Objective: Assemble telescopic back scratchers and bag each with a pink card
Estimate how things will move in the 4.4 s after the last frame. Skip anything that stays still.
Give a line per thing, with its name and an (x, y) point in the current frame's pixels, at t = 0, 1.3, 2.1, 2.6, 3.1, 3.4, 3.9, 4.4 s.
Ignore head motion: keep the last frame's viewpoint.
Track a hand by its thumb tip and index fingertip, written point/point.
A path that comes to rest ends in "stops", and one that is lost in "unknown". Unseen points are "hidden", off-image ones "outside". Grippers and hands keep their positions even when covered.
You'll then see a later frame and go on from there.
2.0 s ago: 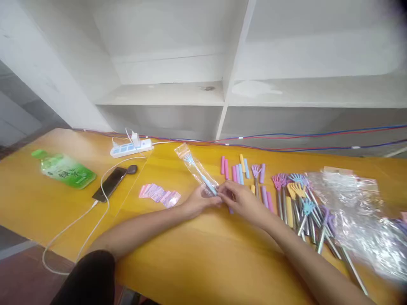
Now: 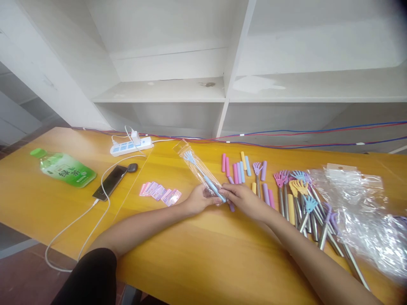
blue back scratcher in clear bag: (203, 175) (225, 212) (213, 231) (211, 251) (210, 253) (209, 250) (211, 234) (213, 241)
pink card: (174, 197) (174, 197) (174, 197) (174, 197) (183, 186) (216, 182) (212, 188) (213, 184)
left hand: (224, 202)/(222, 192) (216, 190)/(216, 181) (210, 186)/(214, 181) (213, 196)/(215, 195) (212, 196)/(213, 195) (210, 190)/(211, 192) (207, 179)/(206, 181) (210, 180)/(207, 184)
right hand: (219, 190)/(226, 201) (222, 185)/(227, 186) (221, 188)/(219, 190) (203, 186)/(197, 188) (183, 186)/(182, 180) (213, 182)/(214, 177) (218, 191)/(221, 192) (219, 185)/(220, 186)

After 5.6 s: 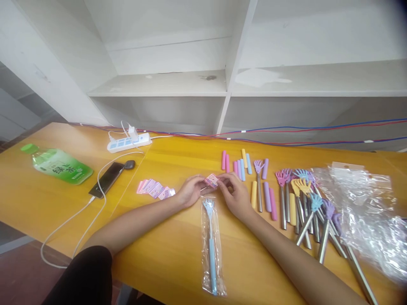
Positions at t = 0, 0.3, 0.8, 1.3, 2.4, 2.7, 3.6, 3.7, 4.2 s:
blue back scratcher in clear bag: (211, 241) (211, 240) (211, 240) (212, 239) (206, 223) (206, 224) (206, 221) (206, 220) (205, 226)
pink card: (212, 180) (211, 183) (208, 189) (210, 189) (213, 179) (213, 179) (213, 178) (213, 177) (209, 180)
left hand: (207, 178)/(204, 181) (208, 178)/(205, 181) (209, 179)/(207, 181) (210, 178)/(210, 179) stops
right hand: (219, 182)/(216, 178) (217, 185)/(215, 183) (216, 188)/(210, 186) (218, 184)/(217, 176) (219, 184)/(215, 182) (219, 185)/(214, 182) (223, 185)/(219, 184) (223, 186)/(218, 185) (220, 188)/(216, 187)

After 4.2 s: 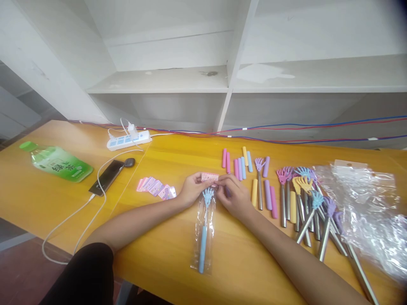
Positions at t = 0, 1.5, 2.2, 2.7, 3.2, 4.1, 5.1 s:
blue back scratcher in clear bag: (205, 224) (208, 214) (266, 213) hidden hidden outside outside
pink card: (209, 178) (206, 170) (253, 161) hidden hidden outside outside
telescopic metal rod with blue claw: (310, 215) (310, 215) (310, 215) (310, 215) (310, 215) (304, 222) (261, 192)
left hand: (214, 180)/(213, 178) (204, 172)/(201, 174) (199, 169)/(200, 177) (203, 173)/(204, 182) (217, 192)/(222, 190) (223, 209)/(231, 207) (220, 203)/(224, 201)
right hand: (221, 186)/(216, 185) (203, 202)/(218, 209) (260, 214)/(268, 218) unknown

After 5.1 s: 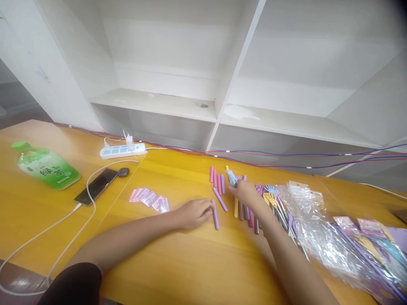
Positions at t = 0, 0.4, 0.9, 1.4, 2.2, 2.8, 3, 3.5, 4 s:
telescopic metal rod with blue claw: (245, 201) (230, 198) (247, 177) (243, 177) (237, 177) (237, 177) (237, 175) (237, 174) (245, 168)
blue handle grip: (231, 179) (202, 198) (199, 187) (204, 190) (201, 188) (201, 190) (201, 189) (200, 179) (195, 166)
left hand: (212, 213)/(214, 211) (207, 192)/(206, 199) (203, 188)/(206, 184) (205, 190)/(209, 187) (203, 190)/(207, 184) (203, 191)/(208, 186) (203, 190)/(208, 184) (201, 182)/(202, 179) (192, 169)/(193, 166)
right hand: (227, 186)/(233, 191) (212, 187)/(212, 195) (242, 174)/(235, 181) (241, 175)/(234, 181) (239, 177)/(233, 182) (239, 177)/(233, 185) (239, 175)/(234, 182) (249, 174)/(247, 177) (263, 177)/(257, 171)

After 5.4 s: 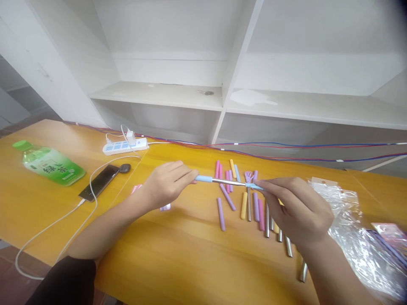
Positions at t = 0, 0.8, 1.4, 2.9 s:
telescopic metal rod with blue claw: (232, 183) (227, 186) (226, 189) (215, 196)
blue handle grip: (198, 178) (199, 182) (201, 185) (190, 192)
left hand: (192, 178)/(197, 177) (192, 183)/(201, 183) (196, 185)/(203, 186) (208, 197)/(207, 195)
right hand: (263, 188)/(257, 184) (258, 191)/(250, 188) (252, 192)/(246, 192) (231, 199)/(226, 198)

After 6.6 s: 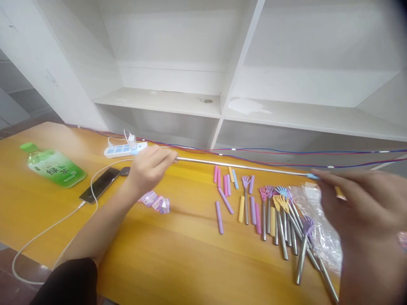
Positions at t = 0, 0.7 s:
telescopic metal rod with blue claw: (245, 167) (215, 196)
blue handle grip: (153, 155) (185, 190)
left hand: (172, 159)/(177, 160) (206, 195)/(209, 195)
right hand: (305, 176)/(313, 178) (229, 199)/(224, 196)

